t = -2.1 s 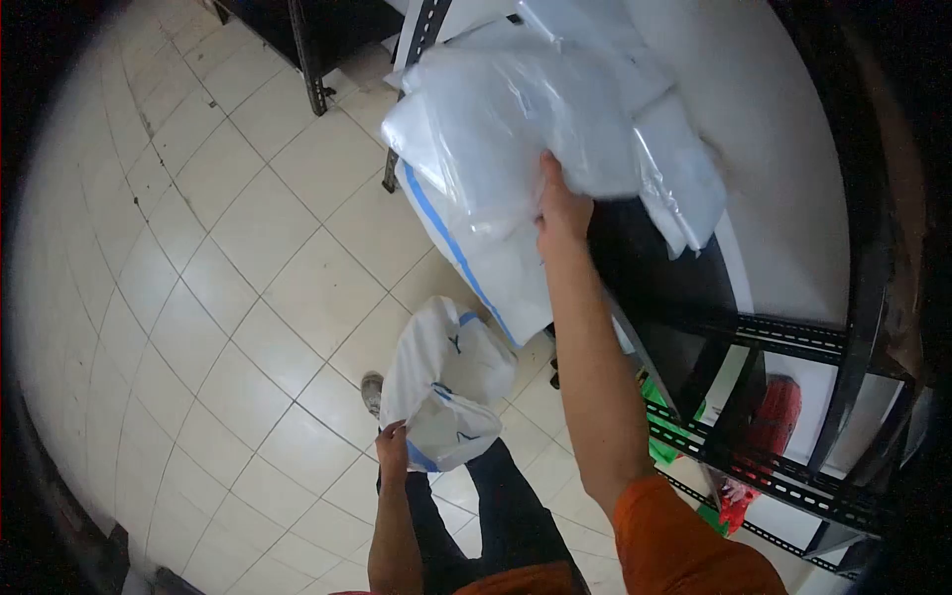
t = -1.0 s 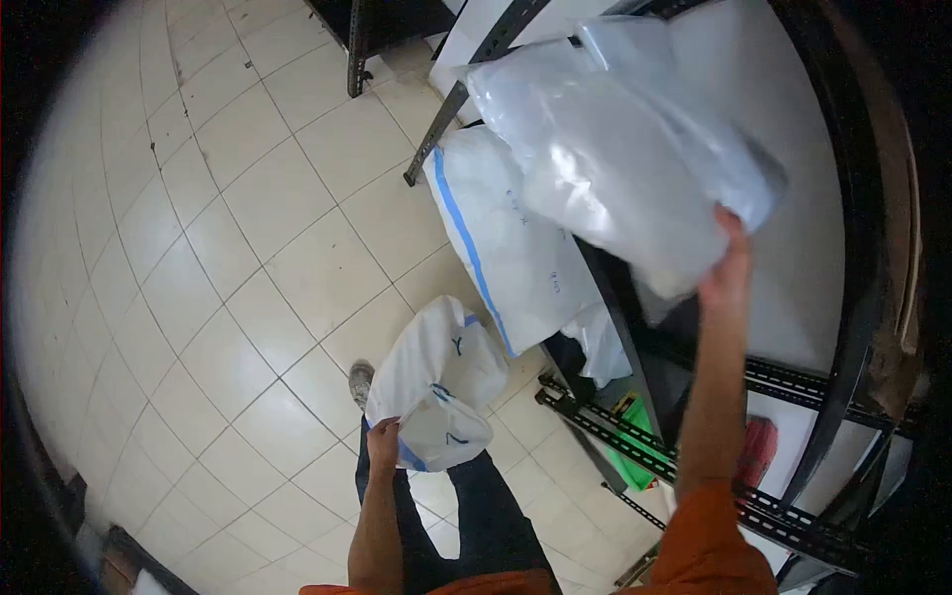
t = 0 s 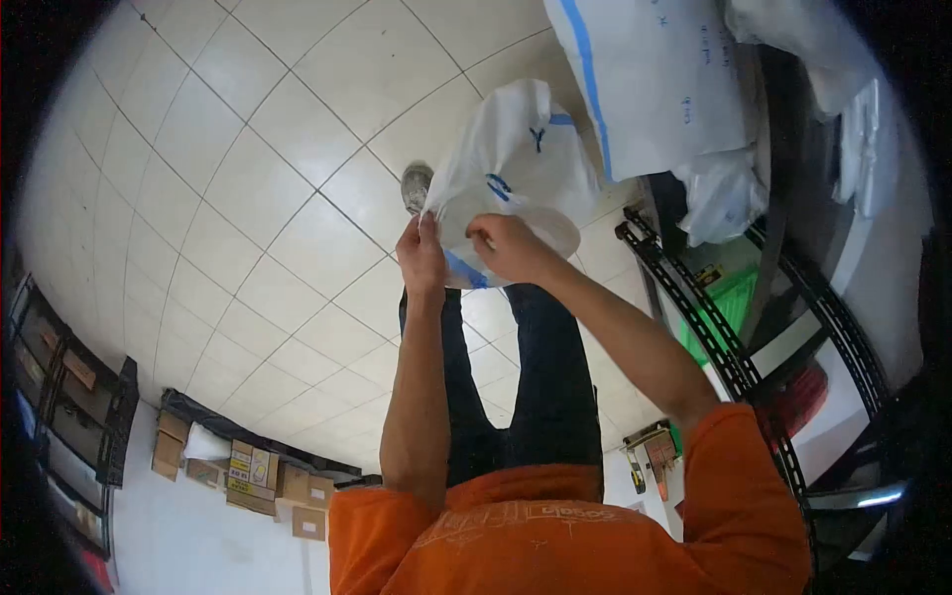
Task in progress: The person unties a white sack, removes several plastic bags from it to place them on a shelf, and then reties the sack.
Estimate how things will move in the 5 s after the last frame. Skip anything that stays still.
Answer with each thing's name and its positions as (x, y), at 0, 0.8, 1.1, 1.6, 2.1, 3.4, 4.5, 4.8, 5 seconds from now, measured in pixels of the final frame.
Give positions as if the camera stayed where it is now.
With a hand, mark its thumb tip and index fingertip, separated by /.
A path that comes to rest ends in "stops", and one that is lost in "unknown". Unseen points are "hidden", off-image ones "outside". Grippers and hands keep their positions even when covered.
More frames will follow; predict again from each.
white woven sack with blue stripe: (509, 178) (486, 180) (500, 185) (542, 199) (550, 233) (540, 227) (544, 231) (551, 225) (541, 224)
pack of clear plastic bags: hidden hidden hidden (601, 334) (796, 168) (846, 247) (850, 263) stops
left hand: (428, 209)/(440, 209) (401, 210)/(417, 209) (422, 220)/(439, 219) (450, 248)/(445, 247) (471, 272)/(464, 272) (466, 269)/(457, 270) (469, 277)/(462, 281) (471, 260)/(471, 256) (455, 266)/(454, 258)
right hand: (478, 235)/(475, 228) (427, 200)/(429, 195) (439, 214)/(442, 207) (657, 356)/(678, 331) (833, 198)/(825, 206) (826, 219)/(843, 223) unknown

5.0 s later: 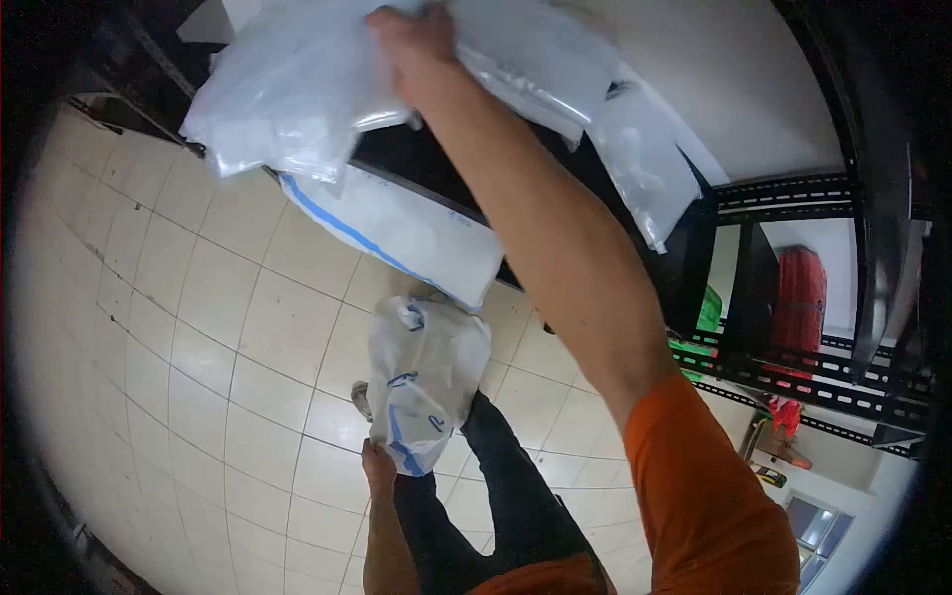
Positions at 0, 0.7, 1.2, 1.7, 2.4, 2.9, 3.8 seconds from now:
white woven sack with blue stripe: (424, 379) (431, 379) (418, 379) (428, 379) (417, 382) (428, 380) (395, 378)
labelled pack of clear plastic bags: (297, 86) (644, 147) (617, 137) hidden hidden hidden hidden
labelled pack of clear plastic bags: (394, 120) (394, 120) (296, 86) (466, 100) (648, 146) (648, 146) hidden
labelled pack of clear plastic bags: hidden hidden hidden (278, 104) (278, 104) (351, 98) (653, 140)
left hand: (378, 441)/(377, 436) (393, 445)/(391, 442) (386, 444)/(385, 439) (386, 444)/(385, 437) (387, 445)/(387, 437) (388, 444)/(388, 440) (353, 411)/(367, 409)
right hand: (374, 8)/(407, 12) (660, 163)/(674, 166) (349, 73)/(379, 82) (587, 40)/(589, 36) (398, 108)/(426, 118) (383, 58)/(394, 59) (392, 392)/(395, 389)

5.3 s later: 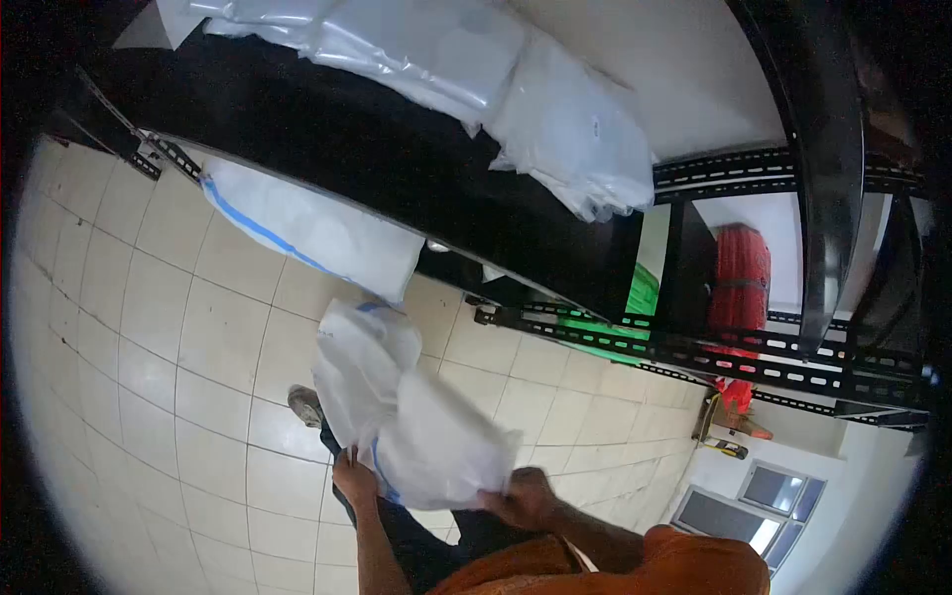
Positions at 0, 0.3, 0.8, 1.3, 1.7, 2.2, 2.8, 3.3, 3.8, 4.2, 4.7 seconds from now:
white woven sack with blue stripe: (364, 379) (358, 387) (359, 386) (360, 387) (334, 391) (315, 379) (336, 371) (352, 374) (360, 372) (359, 372) (318, 392)
pack of clear plastic bags: (443, 443) (657, 257) (582, 127) (567, 119) (569, 132) (569, 132) (569, 132) (569, 132) (569, 132) hidden hidden
pack of clear plastic bags: hidden hidden hidden hidden hidden hidden hidden hidden (682, 289) (576, 130) (570, 139)
left hand: (351, 454)/(353, 447) (362, 465)/(351, 459) (374, 461)/(364, 464) (379, 464)/(363, 459) (302, 440)/(317, 448) (259, 420)/(285, 427) (313, 408)/(335, 407) (307, 404)/(319, 402) (344, 440)/(344, 438) (328, 432)/(336, 427) (269, 435)/(296, 431)
right hand: (484, 492)/(485, 481) (739, 291)/(732, 262) (630, 196)/(632, 213) (622, 130)/(636, 111) (431, 321)/(430, 305) (338, 384)/(341, 381) (366, 344)/(369, 341) (394, 432)/(396, 418) (727, 325)/(741, 313) (616, 212)/(627, 206) (343, 391)/(346, 384)

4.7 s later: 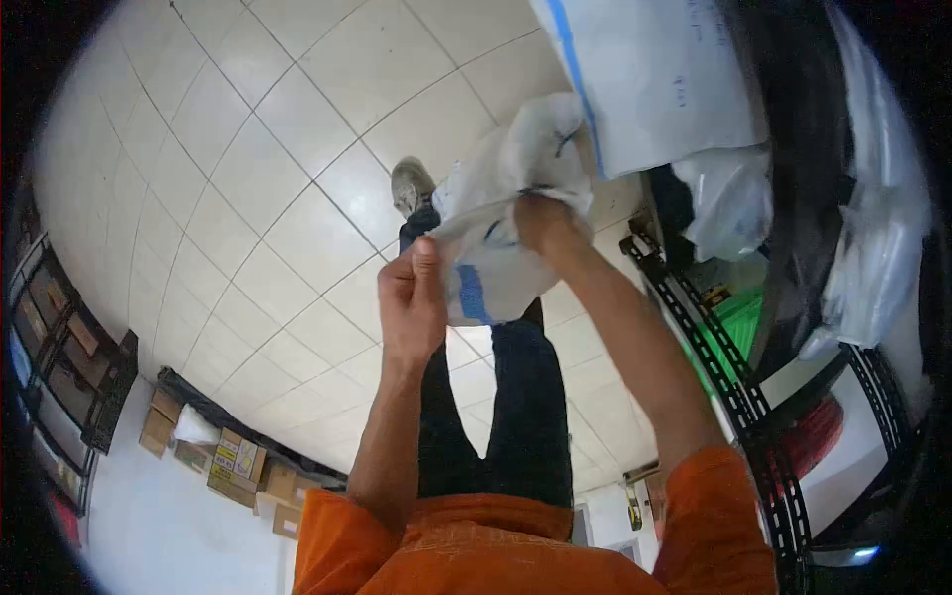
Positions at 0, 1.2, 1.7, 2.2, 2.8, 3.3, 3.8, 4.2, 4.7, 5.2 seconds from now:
white woven sack with blue stripe: (509, 208) (521, 208) (580, 244) (569, 298) (551, 272) (505, 247) (534, 219) (545, 205) (522, 191) (512, 185)
pack of clear plastic bags: hidden hidden (696, 436) (866, 379) (868, 272) stops
left hand: (433, 227)/(467, 244) (466, 204)/(481, 218) (420, 229)/(425, 217) (454, 299)/(447, 295) (508, 234)/(503, 245) (463, 276)/(482, 269) (452, 224)/(460, 183) (523, 254)/(518, 237) (497, 232)/(488, 225) (496, 217)/(484, 201)
right hand: (514, 222)/(518, 215) (534, 230)/(535, 210) (689, 493)/(694, 461) (865, 390)/(869, 402) (683, 342)/(671, 323) (544, 277)/(564, 259) (527, 255)/(547, 219) (531, 284)/(528, 253) (514, 204)/(512, 202) (519, 200)/(514, 193)

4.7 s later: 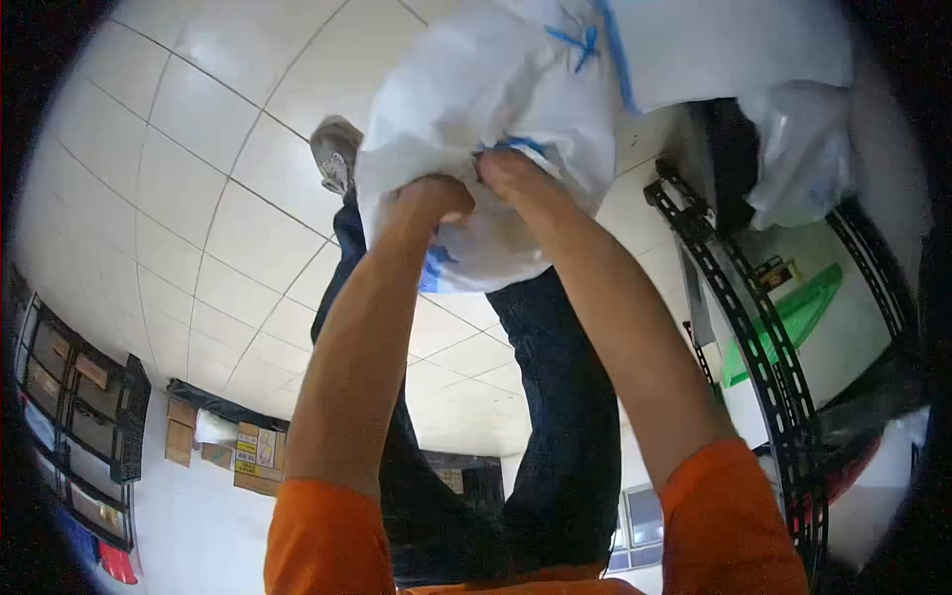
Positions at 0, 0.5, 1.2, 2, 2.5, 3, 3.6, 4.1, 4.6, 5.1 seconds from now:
white woven sack with blue stripe: (488, 141) (477, 129) (471, 291) outside hidden hidden (518, 288) (443, 273) (447, 346) (453, 258)
left hand: (456, 214)/(443, 201) (461, 179)/(441, 157) (368, 333)/(374, 302) outside unknown
right hand: (481, 163)/(478, 158) (490, 153)/(481, 142) outside unknown

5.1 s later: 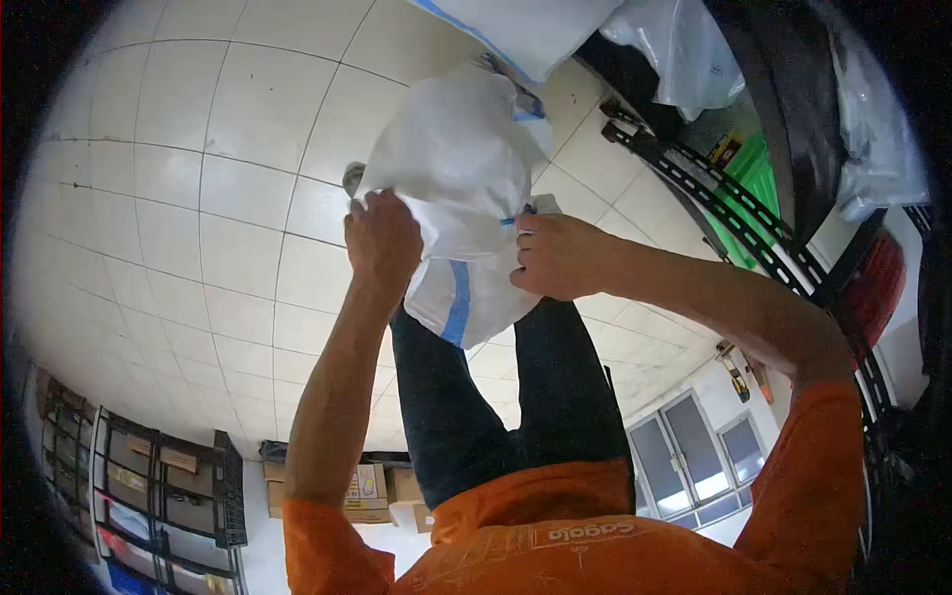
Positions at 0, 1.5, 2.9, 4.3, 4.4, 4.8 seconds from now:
white woven sack with blue stripe: (454, 201) (492, 220) (493, 240) (356, 390) stops
pack of clear plastic bags: hidden hidden hidden (385, 466) (400, 477) (886, 257)
left hand: (409, 226)/(384, 198) (454, 216)/(423, 187) (483, 302)/(475, 281) (378, 511)/(363, 466) (375, 525)/(356, 469) unknown
right hand: (539, 273)/(541, 269) (493, 322)/(466, 250) (495, 343)/(507, 313) unknown

